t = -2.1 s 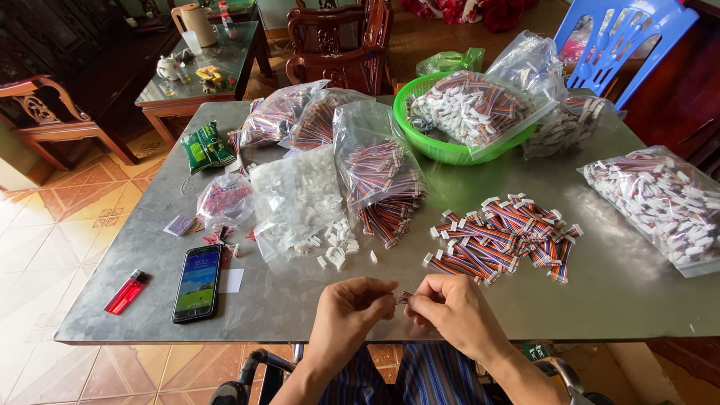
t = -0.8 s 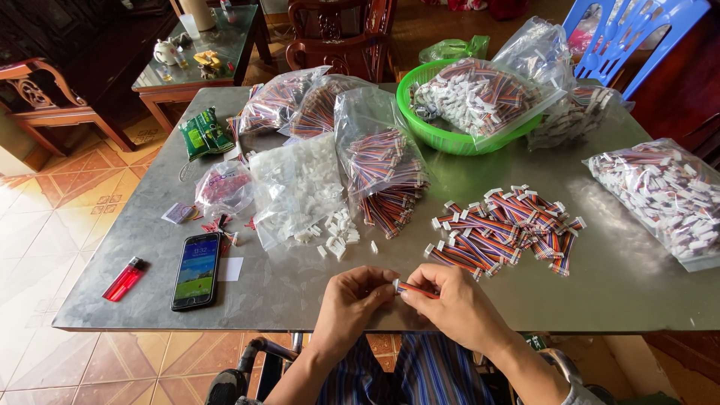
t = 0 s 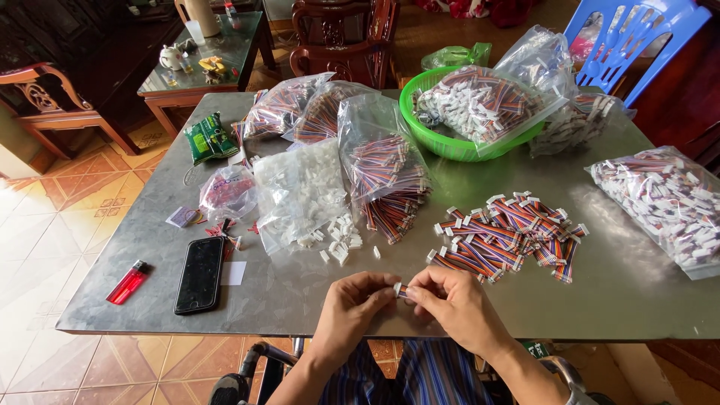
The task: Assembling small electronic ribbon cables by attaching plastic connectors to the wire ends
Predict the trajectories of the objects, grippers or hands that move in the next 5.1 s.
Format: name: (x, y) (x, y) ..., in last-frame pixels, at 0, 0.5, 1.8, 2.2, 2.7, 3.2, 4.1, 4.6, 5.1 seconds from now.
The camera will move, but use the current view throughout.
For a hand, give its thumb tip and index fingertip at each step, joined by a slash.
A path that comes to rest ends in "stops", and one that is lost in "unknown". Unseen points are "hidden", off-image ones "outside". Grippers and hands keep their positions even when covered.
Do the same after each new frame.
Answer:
striped ribbon cable with white connector: (406, 291) (403, 292) (442, 266) (465, 258) (463, 259) (431, 280) (477, 264) stops
orange and purple striped ribbon cable: hidden hidden hidden hidden (388, 242) (395, 252) (406, 268) (418, 279) (417, 293)
left hand: (393, 290)/(401, 283) (393, 282)/(391, 301) (408, 268)/(402, 263) (403, 228)/(375, 224) (374, 234)/(368, 234) (394, 269)/(384, 293) (399, 284)/(384, 281) (410, 301)/(394, 290) (403, 310)/(398, 297)
right hand: (410, 291)/(410, 300) (403, 292)/(410, 306) (425, 273)/(428, 289) (442, 264)/(444, 278) (439, 267)/(441, 276) (415, 282)/(416, 294) (418, 277)/(417, 271) (408, 288)/(415, 297) (410, 284)/(414, 293)

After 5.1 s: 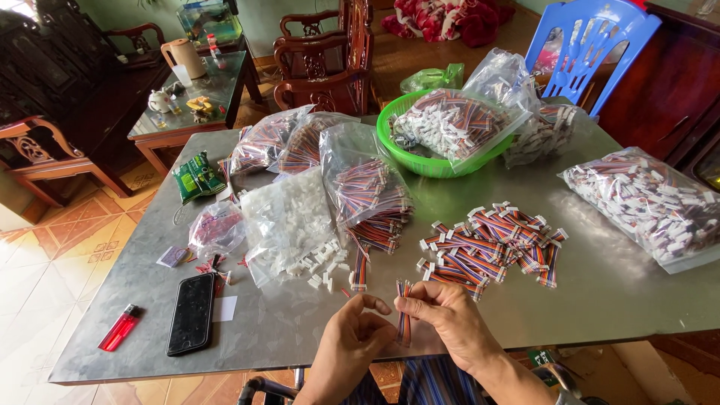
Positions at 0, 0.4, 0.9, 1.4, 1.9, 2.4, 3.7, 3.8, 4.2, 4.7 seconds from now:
orange and purple striped ribbon cable: (404, 312) (403, 311) (404, 303) (399, 299) (401, 299) (397, 322) (414, 353) (412, 346) (390, 318) (401, 303)
left hand: (392, 330)/(386, 317) (403, 330)/(404, 343) (402, 319)/(407, 326) (399, 322)/(399, 332) (401, 324)/(401, 333) (395, 314)/(387, 310) (398, 318)/(393, 325) (395, 311)/(388, 322) (384, 306)/(378, 325) (351, 277)/(353, 272)
right hand: (397, 303)/(402, 312) (395, 304)/(403, 313) (406, 292)/(411, 298) (389, 311)/(391, 316) (392, 311)/(398, 314) (388, 317)/(398, 326) (394, 338)/(414, 343) (390, 326)/(416, 338) (388, 319)/(381, 324) (396, 304)/(402, 318)

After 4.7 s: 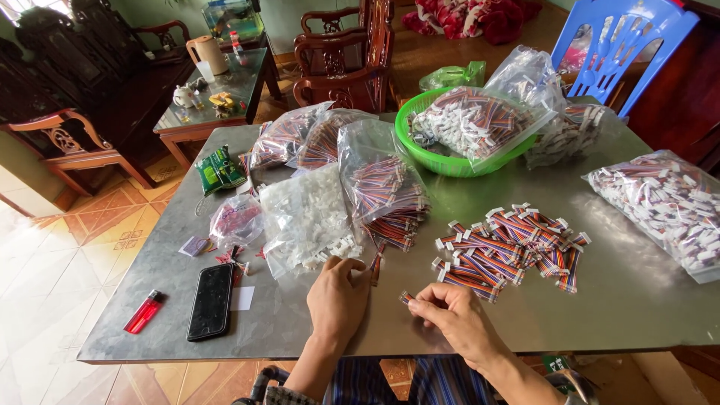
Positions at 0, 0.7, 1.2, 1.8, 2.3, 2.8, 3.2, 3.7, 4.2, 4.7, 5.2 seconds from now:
left hand: (365, 274)/(366, 269) (393, 297)/(397, 289) (396, 300)/(402, 294) (399, 304)/(405, 299) (397, 302)/(402, 299) (402, 303)/(400, 312) (402, 305)/(401, 311) (392, 298)/(393, 298) (394, 298)/(401, 294) (395, 298)/(402, 296) (398, 303)/(404, 304)
right hand: (409, 303)/(415, 316) (413, 307)/(412, 315) (412, 309)/(414, 317) (414, 311)/(424, 329) (412, 312)/(425, 326) (410, 308)/(416, 321) (408, 310)/(418, 325) (413, 308)/(417, 319) (411, 312)/(415, 323) (412, 310)/(416, 322) (414, 314)/(427, 329)

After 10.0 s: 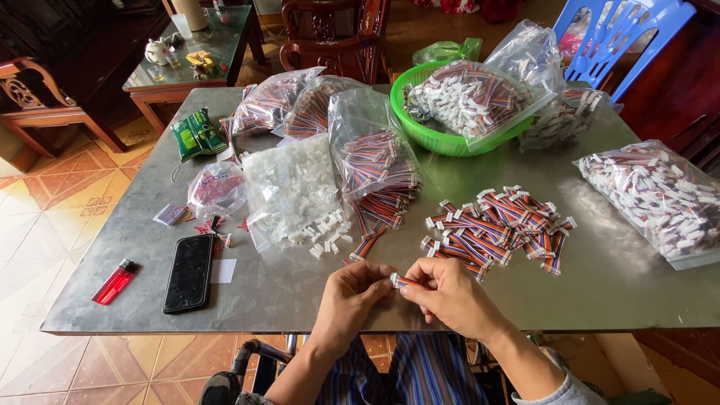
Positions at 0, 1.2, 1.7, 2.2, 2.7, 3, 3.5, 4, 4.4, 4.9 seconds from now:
orange and purple striped ribbon cable: (413, 283) (403, 283) (401, 283) (400, 281) (402, 279) (397, 278) (393, 278) (390, 278) (398, 282) (430, 269)
small white plastic connector: (395, 280) (393, 281) (392, 280) (392, 280) (389, 275) (389, 277) (387, 278) (398, 272) (406, 267) (415, 262)
left hand: (390, 280)/(394, 275) (389, 281)/(393, 277) (389, 281)/(391, 276) (386, 280)/(393, 275) (387, 278)/(392, 272) (385, 269)/(389, 283) (383, 269)/(384, 293) (385, 272)/(387, 286) (393, 277)/(389, 291) (360, 259)/(366, 239)
right hand: (402, 288)/(409, 298) (400, 284)/(402, 292) (401, 281)/(402, 291) (398, 282)/(401, 292) (397, 288)/(397, 288) (399, 280)/(403, 292) (391, 278)/(395, 293) (387, 282)/(388, 296) (397, 287)/(401, 306) (420, 273)/(421, 286)

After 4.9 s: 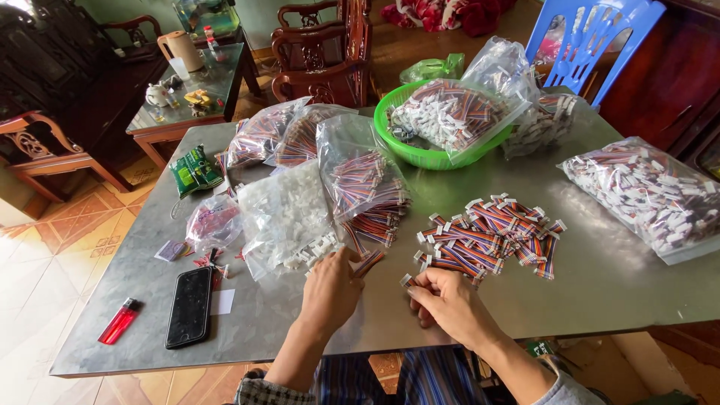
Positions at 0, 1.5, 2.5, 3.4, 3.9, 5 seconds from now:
orange and purple striped ribbon cable: (417, 286) (442, 270) hidden hidden hidden hidden
orange and purple striped ribbon cable: (367, 264) (400, 291) (406, 341) (404, 284) (402, 290) (393, 298)
small white plastic connector: hidden hidden hidden hidden (319, 284) (378, 296)
left hand: (353, 281)/(358, 260) (399, 311)/(401, 321) (397, 310)/(391, 313) (340, 278)/(323, 279) (334, 271)/(329, 277) (375, 292)/(383, 283)
right hand: (410, 290)/(413, 304) (392, 297)/(395, 308) (390, 324)/(402, 333) (402, 289)/(402, 298) (401, 292)/(408, 305) (392, 300)/(395, 312)

